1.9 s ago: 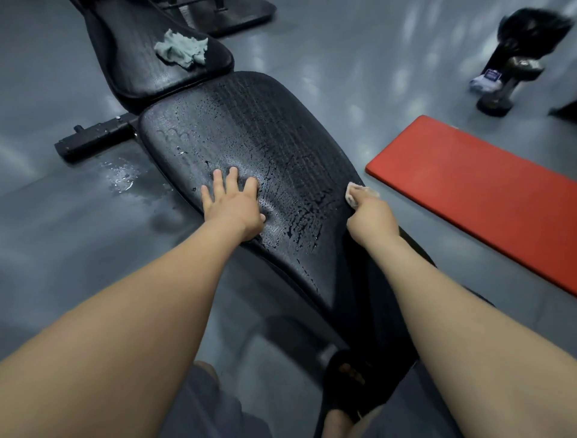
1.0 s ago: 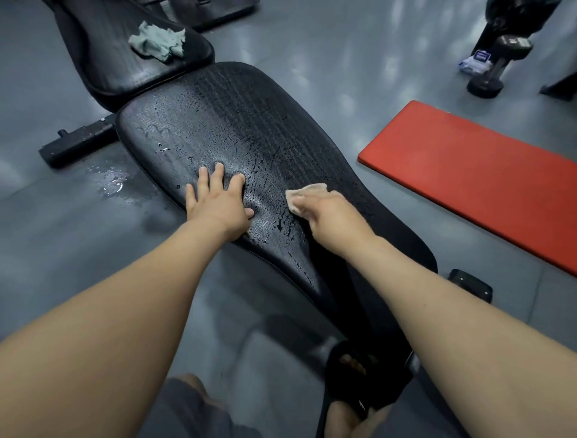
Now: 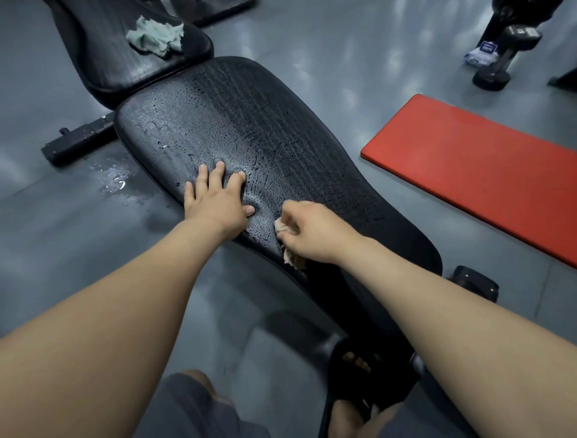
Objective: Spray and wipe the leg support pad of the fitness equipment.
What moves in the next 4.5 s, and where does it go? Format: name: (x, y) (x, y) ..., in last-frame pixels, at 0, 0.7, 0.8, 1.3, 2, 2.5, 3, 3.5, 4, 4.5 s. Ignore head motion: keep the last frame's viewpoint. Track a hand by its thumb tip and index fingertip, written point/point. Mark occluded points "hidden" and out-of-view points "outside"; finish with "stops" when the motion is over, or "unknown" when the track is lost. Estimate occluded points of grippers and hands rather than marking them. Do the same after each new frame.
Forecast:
crumpled white wipe: (288, 242) (292, 207) (276, 211) (289, 228) (325, 219) (384, 206) (394, 213) (417, 248) (414, 264) (422, 305)
left hand: (252, 202)/(240, 173) (240, 198)/(240, 173) (239, 198)/(240, 173) (238, 198)/(240, 171) (258, 207)/(268, 182) (310, 212)/(299, 183) stops
right hand: (283, 231)/(286, 226) (289, 215)/(302, 200) (277, 222)/(284, 210) (296, 231)/(301, 226) (322, 220)/(331, 216) (394, 210)/(394, 204) (397, 203)/(402, 208) (412, 242)/(422, 244) (408, 254)/(413, 270) (420, 294)/(428, 316)

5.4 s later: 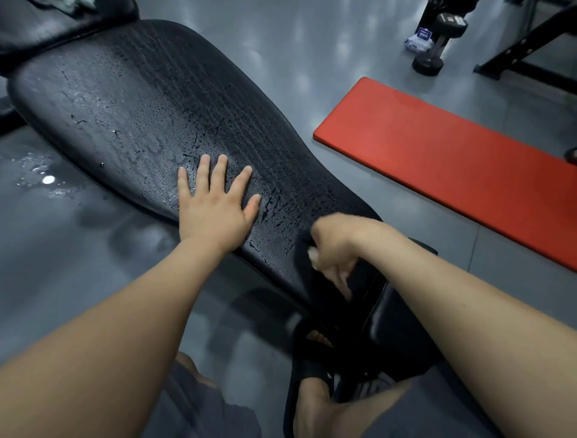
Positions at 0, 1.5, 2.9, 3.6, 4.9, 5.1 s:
crumpled white wipe: (328, 269) (274, 245) (339, 206) (297, 271) (423, 304) (418, 301)
left hand: (256, 193)/(244, 165) (246, 193)/(242, 168) (245, 192)/(241, 167) (244, 192)/(241, 168) (269, 206)/(266, 183) (247, 194)/(243, 173)
right hand: (320, 256)/(335, 272) (279, 251)/(265, 240) (350, 208)/(336, 196) (311, 273)/(291, 263) (402, 273)/(411, 272) (350, 221)/(353, 219)

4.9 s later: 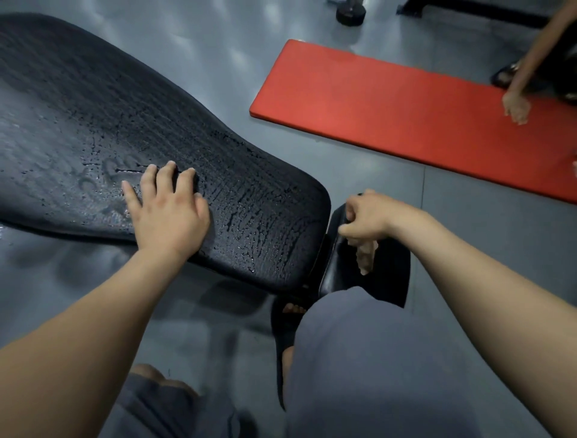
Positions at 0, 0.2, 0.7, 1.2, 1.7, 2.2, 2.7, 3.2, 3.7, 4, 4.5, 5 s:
pale green cloth: outside outside outside outside outside (27, 41) (31, 37) (78, 77) (38, 24) (75, 34) (148, 72) (101, 76)
left hand: (195, 196)/(188, 174) (167, 190)/(158, 169) outside outside outside outside outside outside outside outside stops
right hand: (343, 230)/(353, 227) (283, 192)/(286, 189) (62, 109)/(56, 103) outside outside outside outside (27, 82)/(27, 56) (0, 11)/(23, 15) (64, 30)/(64, 50) (124, 64)/(146, 63) (47, 78)/(58, 50)

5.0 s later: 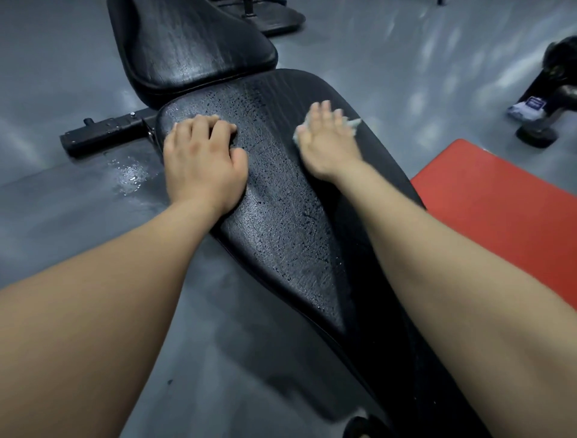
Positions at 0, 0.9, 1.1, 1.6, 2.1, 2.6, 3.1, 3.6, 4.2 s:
pale green cloth: (323, 131) (265, 149) (281, 98) (249, 92) (189, 99) (258, 82) (194, 99) (200, 136) (171, 129)
left hand: (232, 145)/(228, 132) (207, 145)/(204, 130) (199, 144)/(191, 122) (173, 136)/(148, 125) (152, 152)/(153, 145) (151, 154)/(153, 147) (150, 164)/(159, 153) (153, 170)/(167, 151) (120, 199)/(129, 193)
right hand: (302, 127)/(317, 107) (259, 162)/(246, 132) (270, 97)/(274, 76) (239, 92)/(237, 71) (176, 97)/(176, 73) (233, 76)/(250, 69) (175, 105)/(172, 79) (183, 149)/(176, 117) (159, 164)/(144, 154)

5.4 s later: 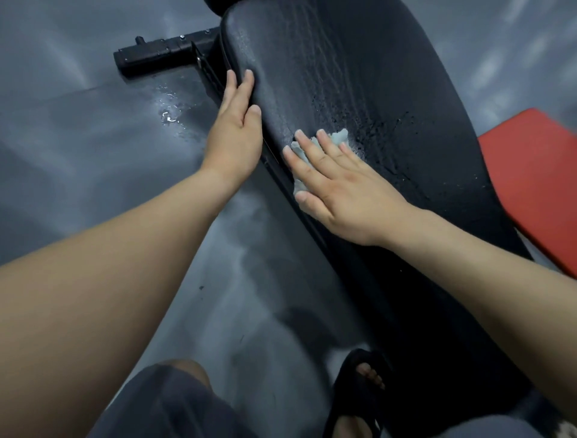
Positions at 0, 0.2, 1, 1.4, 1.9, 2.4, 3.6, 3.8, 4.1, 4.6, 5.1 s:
pale green cloth: (317, 160) (302, 130) (324, 144) (340, 115) (359, 155) (382, 125) (422, 97) (425, 116) (437, 145) (454, 123) (469, 197)
left hand: (252, 106)/(249, 72) (251, 107)/(249, 71) (256, 104)/(245, 68) (276, 108)/(243, 72) (278, 109)/(247, 76) (332, 142)/(320, 109) (334, 141)/(323, 109) (333, 141)/(323, 108) (331, 140)/(323, 108) (328, 141)/(323, 107) (327, 140)/(321, 107)
right hand: (301, 193)/(292, 149) (286, 148)/(282, 107) (307, 156)/(316, 115) (325, 121)/(334, 85) (341, 164)/(351, 126) (365, 125)/(377, 93) (409, 92)/(426, 68) (413, 110)/(432, 87) (423, 142)/(439, 115) (463, 113)/(469, 113) (475, 191)/(497, 178)

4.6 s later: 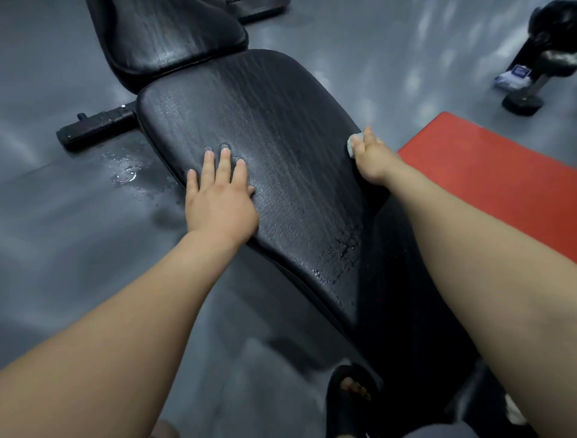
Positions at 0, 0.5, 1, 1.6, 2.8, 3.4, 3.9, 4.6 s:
pale green cloth: (356, 144) (382, 202) (325, 234) (335, 197) (206, 181) (239, 155) (230, 148) (215, 157)
left hand: (246, 183)/(237, 155) (244, 182)/(235, 155) (243, 184)/(234, 158) (245, 184)/(238, 161) (270, 144)/(254, 108) (232, 112)/(218, 79) (224, 113)/(214, 80) (214, 96)/(213, 89)
right hand: (357, 137)/(367, 134) (383, 197)/(400, 182) (308, 250)/(317, 212) (344, 193)/(347, 164) (302, 144)/(292, 139) (274, 156)/(272, 155) (262, 158)/(265, 157) (262, 163)/(264, 164)

